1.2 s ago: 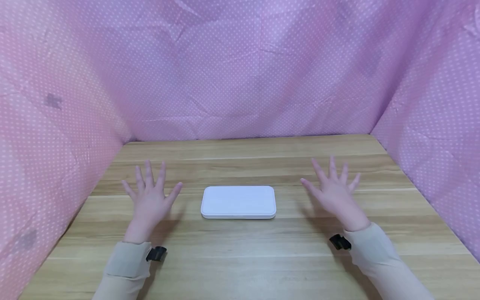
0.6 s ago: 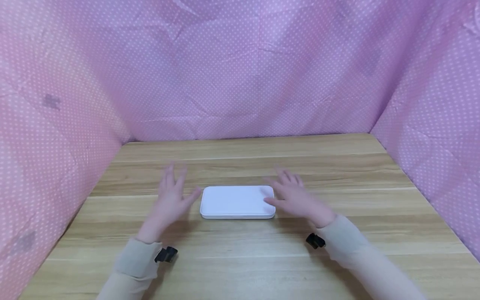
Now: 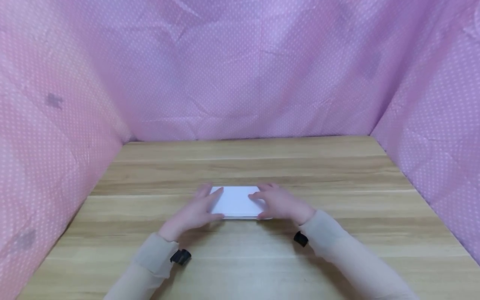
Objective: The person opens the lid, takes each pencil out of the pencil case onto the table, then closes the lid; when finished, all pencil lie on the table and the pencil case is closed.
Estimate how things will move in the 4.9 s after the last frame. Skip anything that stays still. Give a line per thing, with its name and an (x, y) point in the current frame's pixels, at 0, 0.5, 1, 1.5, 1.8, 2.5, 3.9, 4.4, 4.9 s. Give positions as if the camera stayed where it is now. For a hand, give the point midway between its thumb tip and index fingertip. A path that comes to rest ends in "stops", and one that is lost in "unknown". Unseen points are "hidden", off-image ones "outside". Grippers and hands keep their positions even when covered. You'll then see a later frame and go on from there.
white pencil case lid: (238, 200) (238, 200) (238, 201) (238, 200) (238, 200) (239, 200) (239, 183) (238, 174) (239, 173)
right hand: (251, 210) (250, 210) (250, 209) (250, 208) (250, 208) (251, 208) (253, 183) (252, 170) (251, 167)

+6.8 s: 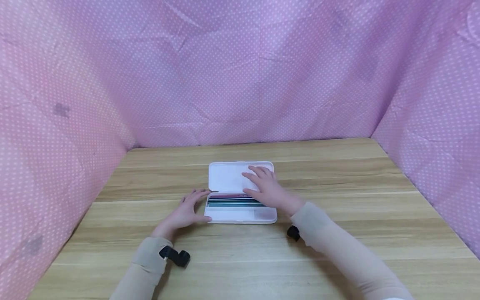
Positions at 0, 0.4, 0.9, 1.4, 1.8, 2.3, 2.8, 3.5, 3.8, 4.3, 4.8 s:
dark blue pencil: (240, 198) (240, 198) (240, 198) (240, 198) (240, 198) (240, 199) (240, 199) (242, 180) (253, 180) (275, 188) (294, 182)
right hand: (240, 183) (238, 194) (242, 202) (242, 205) (244, 204) (244, 206) (240, 204) (243, 189) (255, 190) (274, 192) (293, 183)

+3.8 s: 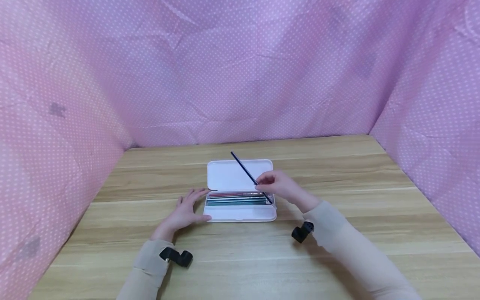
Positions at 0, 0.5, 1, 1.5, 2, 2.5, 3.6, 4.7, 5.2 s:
dark blue pencil: (252, 178) (275, 186) (293, 180) (294, 182) (290, 184) stops
right hand: (254, 188) (273, 190) (292, 181) (292, 183) (289, 186) (288, 187) (287, 184) (254, 187) (241, 191)

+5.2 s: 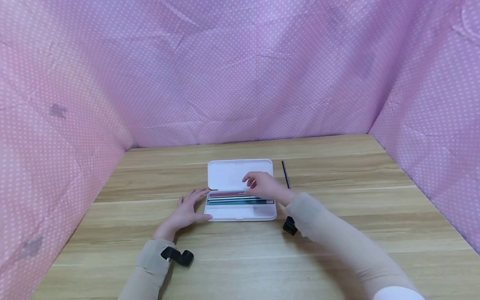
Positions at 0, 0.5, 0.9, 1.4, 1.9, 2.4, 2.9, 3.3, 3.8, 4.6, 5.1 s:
black and silver striped pencil: hidden hidden (239, 195) (239, 193) (238, 193) (238, 195) (239, 195) (237, 190) (234, 181) (253, 179) (274, 168)
right hand: (241, 189) (237, 193) (238, 196) (237, 198) (237, 198) (238, 201) (237, 198) (233, 194) (231, 185) (250, 183) (272, 169)

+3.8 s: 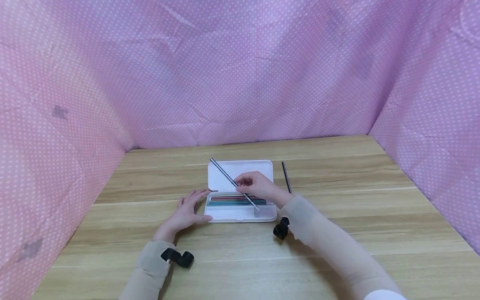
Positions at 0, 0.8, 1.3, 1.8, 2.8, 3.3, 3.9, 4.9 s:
black and silver striped pencil: (235, 184) (254, 182) (275, 171) (296, 173) (299, 183) (298, 184) (296, 186) (294, 187)
right hand: (232, 188) (252, 186) (273, 172) (294, 172) (297, 183) (296, 183) (294, 185) (293, 187)

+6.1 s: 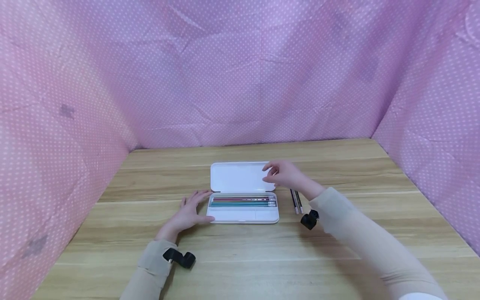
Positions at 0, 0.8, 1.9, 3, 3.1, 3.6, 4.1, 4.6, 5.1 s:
red striped pencil: (244, 199) (244, 199) (243, 199) (243, 201) (243, 200) (243, 198) (243, 190) (256, 186) (279, 179)
right hand: (262, 177) (239, 189) (240, 203) (241, 206) (241, 206) (238, 203) (238, 196) (252, 189) (274, 180)

